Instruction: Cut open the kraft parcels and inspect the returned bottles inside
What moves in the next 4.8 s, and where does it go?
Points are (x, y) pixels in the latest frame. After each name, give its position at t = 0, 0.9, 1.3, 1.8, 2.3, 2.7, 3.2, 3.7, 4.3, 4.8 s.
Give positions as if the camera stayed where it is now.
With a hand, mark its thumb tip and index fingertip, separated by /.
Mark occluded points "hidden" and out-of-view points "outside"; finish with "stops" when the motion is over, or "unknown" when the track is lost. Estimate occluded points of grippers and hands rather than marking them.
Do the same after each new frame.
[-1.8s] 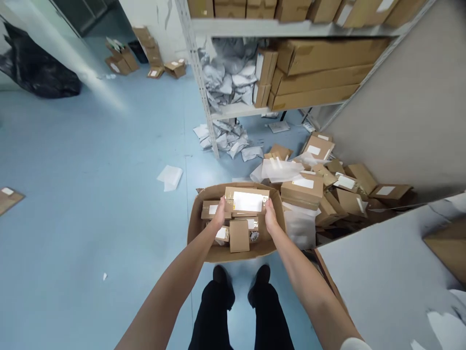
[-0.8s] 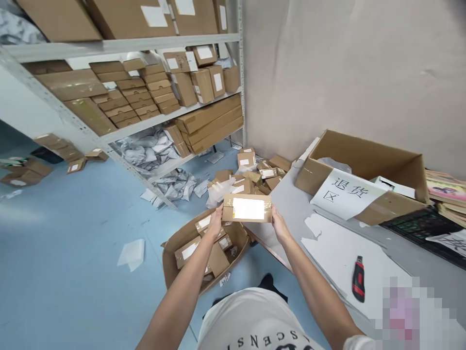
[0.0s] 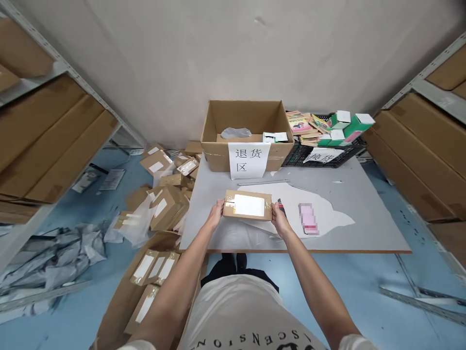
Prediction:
left hand: (218, 198)/(228, 198) (226, 202)/(233, 201) (226, 203)/(230, 202) (222, 203)/(226, 202) (225, 187)/(233, 192) (222, 188)/(234, 194) (215, 201)/(228, 201) (219, 221)/(233, 217) (222, 216)/(236, 216) (229, 175)/(239, 181)
right hand: (276, 202)/(265, 202) (272, 205)/(268, 204) (274, 206)/(269, 204) (274, 213)/(271, 208) (277, 223)/(273, 218) (280, 221)/(270, 217) (282, 189)/(269, 191) (262, 175)/(255, 184) (260, 179)/(254, 185) (277, 210)/(263, 212)

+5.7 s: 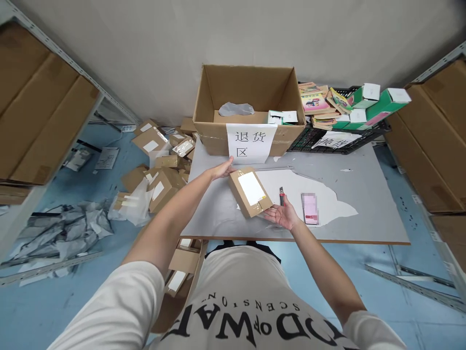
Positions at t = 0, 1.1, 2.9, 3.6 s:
left hand: (232, 157)/(240, 173) (231, 207)/(231, 199) (225, 209)/(222, 198) (229, 210)/(231, 206)
right hand: (285, 196)/(266, 204) (267, 213)/(268, 204) unknown

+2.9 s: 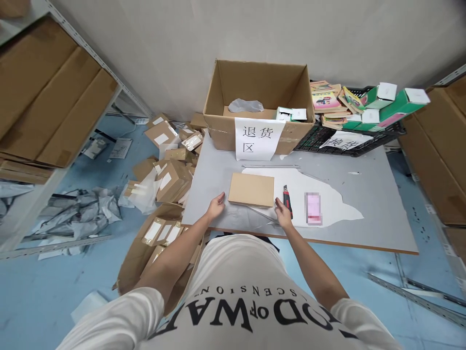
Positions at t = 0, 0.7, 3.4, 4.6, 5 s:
left hand: (228, 202)/(227, 191) (232, 203)/(234, 199) (233, 192)/(234, 191) (229, 209)/(227, 197) (234, 209)/(235, 202)

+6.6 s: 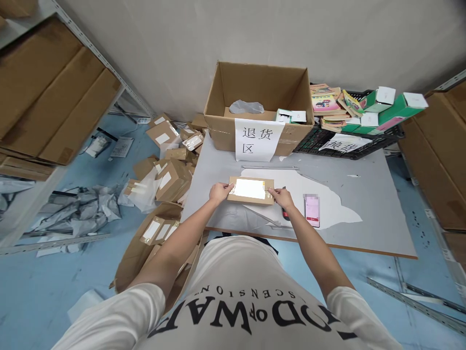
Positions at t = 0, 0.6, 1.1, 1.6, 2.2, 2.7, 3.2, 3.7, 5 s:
red and black utility knife: (285, 211) (285, 211) (289, 201) (287, 198) (289, 194) (285, 195) (285, 197) (284, 196) (283, 213)
left hand: (233, 186)/(230, 188) (232, 185)/(226, 179) (237, 193)/(233, 180) (247, 212)/(247, 195) (245, 205)/(246, 191) (246, 205)/(239, 180) stops
right hand: (269, 190)/(270, 196) (274, 194)/(270, 198) (281, 211)/(282, 204) (280, 209)/(285, 196) (287, 205)/(289, 194) (287, 207)/(288, 196) (288, 209)/(287, 198) (289, 207)/(287, 197) (289, 225)/(285, 213)

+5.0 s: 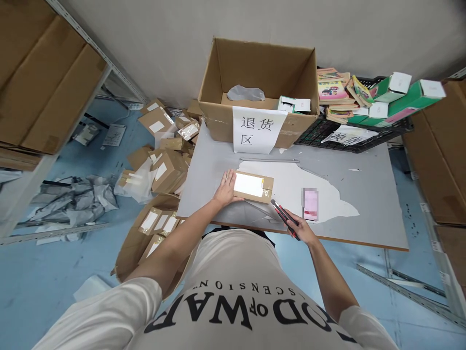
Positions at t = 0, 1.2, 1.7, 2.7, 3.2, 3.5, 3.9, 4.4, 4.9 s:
red and black utility knife: (285, 219) (279, 190) (275, 159) (282, 177) (271, 188) (271, 185) (261, 166) (251, 165) (268, 158)
left hand: (245, 200)/(236, 174) (219, 168)/(232, 176) (218, 193)/(235, 190) (222, 174)/(232, 177) (231, 168)/(245, 175) (233, 172)/(247, 176) (230, 191)/(244, 184) (235, 195)/(249, 191) (249, 197)/(251, 197)
right hand: (287, 221)/(284, 208) (278, 190)/(278, 188) (272, 160)/(273, 158) (280, 177)/(280, 174) (270, 188)/(269, 185) (269, 185)/(269, 183) (260, 168)/(257, 164) (250, 168)/(246, 165) (268, 163)/(266, 158)

